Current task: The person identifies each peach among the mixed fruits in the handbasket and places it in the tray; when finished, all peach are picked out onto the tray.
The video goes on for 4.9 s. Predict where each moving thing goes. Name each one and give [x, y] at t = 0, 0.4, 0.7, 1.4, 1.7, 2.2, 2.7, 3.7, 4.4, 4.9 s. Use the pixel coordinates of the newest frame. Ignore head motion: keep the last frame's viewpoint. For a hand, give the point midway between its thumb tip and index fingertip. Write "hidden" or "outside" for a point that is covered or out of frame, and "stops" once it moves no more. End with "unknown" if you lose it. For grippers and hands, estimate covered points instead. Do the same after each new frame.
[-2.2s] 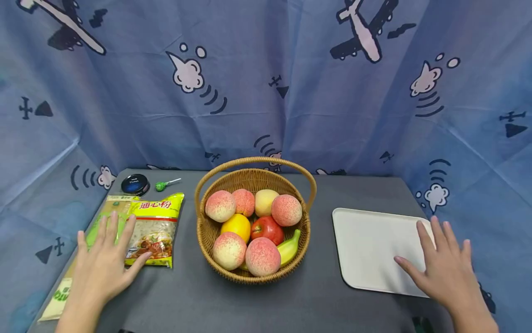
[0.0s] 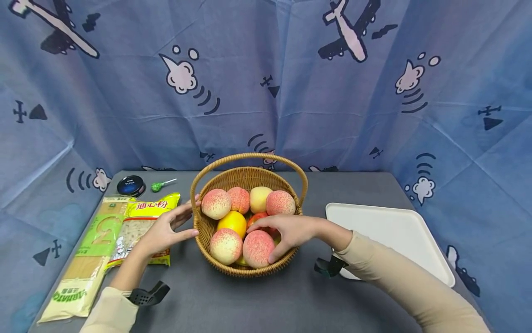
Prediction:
pink peach: [258, 249] [275, 229] [309, 221] [346, 212] stops
right hand: [267, 245] [283, 226] [319, 217] [356, 208] [353, 210] [356, 212] [362, 207] [287, 206] [234, 218] [230, 236]

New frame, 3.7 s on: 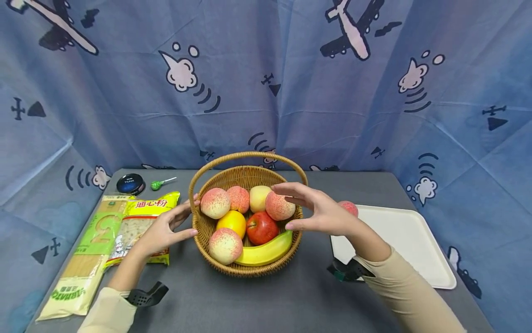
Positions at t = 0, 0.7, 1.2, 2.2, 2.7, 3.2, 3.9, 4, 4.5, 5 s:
pink and yellow peach: [225, 246] [225, 246] [226, 246] [230, 231] [273, 224] [337, 219] [377, 212] [377, 214] [376, 216] [377, 219]
right hand: [287, 206] [233, 218] [229, 235] [237, 231] [279, 222] [345, 216] [386, 205] [387, 207] [384, 210] [387, 214]

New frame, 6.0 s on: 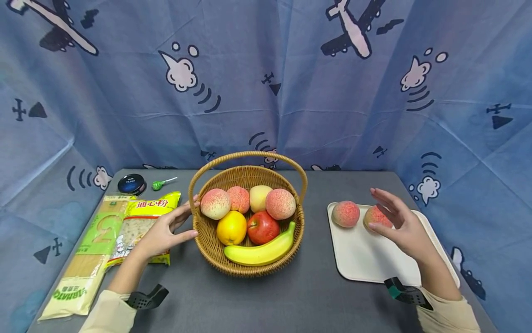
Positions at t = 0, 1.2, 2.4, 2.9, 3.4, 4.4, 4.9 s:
pink and yellow peach: [215, 204] [215, 204] [215, 207] [221, 196] [264, 206] [411, 211] [422, 215]
right hand: [379, 208] [242, 189] [221, 203] [226, 193] [268, 203] [418, 205] [432, 208]

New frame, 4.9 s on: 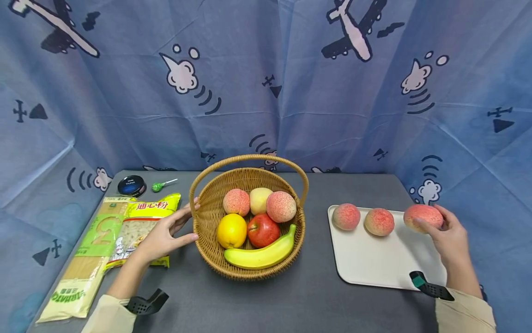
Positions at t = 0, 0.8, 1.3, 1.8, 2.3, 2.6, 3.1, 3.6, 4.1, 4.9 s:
pink and yellow peach: [423, 218] [414, 224] stops
right hand: [433, 211] [425, 217] [433, 215] [410, 205] [339, 209] [301, 211] [280, 203] [282, 203] [282, 204] [292, 213]

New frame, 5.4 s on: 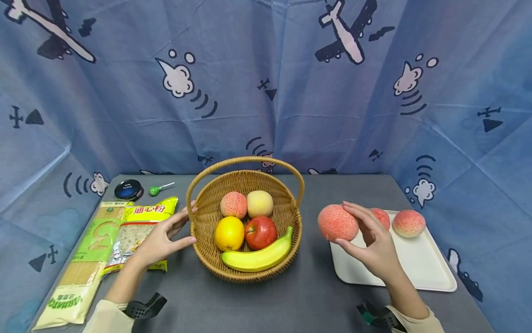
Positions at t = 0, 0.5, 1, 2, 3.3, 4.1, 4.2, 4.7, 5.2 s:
pink peach: [338, 224] [358, 245] [354, 248] [355, 254] stops
right hand: [348, 225] [366, 243] [362, 246] [361, 244] [249, 189] [240, 192] [241, 193] [240, 198] [238, 200]

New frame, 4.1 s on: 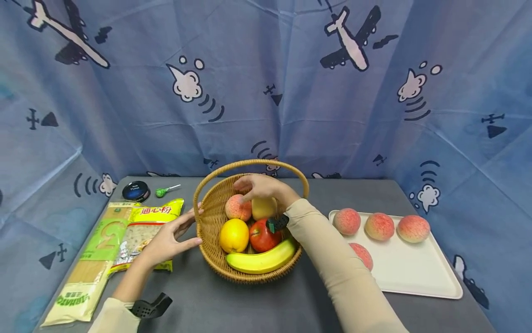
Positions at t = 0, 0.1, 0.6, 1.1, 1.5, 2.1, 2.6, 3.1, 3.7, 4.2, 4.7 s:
pink peach: [239, 208] [239, 208] [238, 208] [236, 207] [235, 206] [232, 199] [240, 200] [275, 216] [364, 229] [398, 255] [395, 263]
right hand: [245, 194] [246, 195] [245, 200] [243, 202] [242, 203] [237, 197] [244, 199] [281, 215] [369, 227] [403, 247] [399, 256]

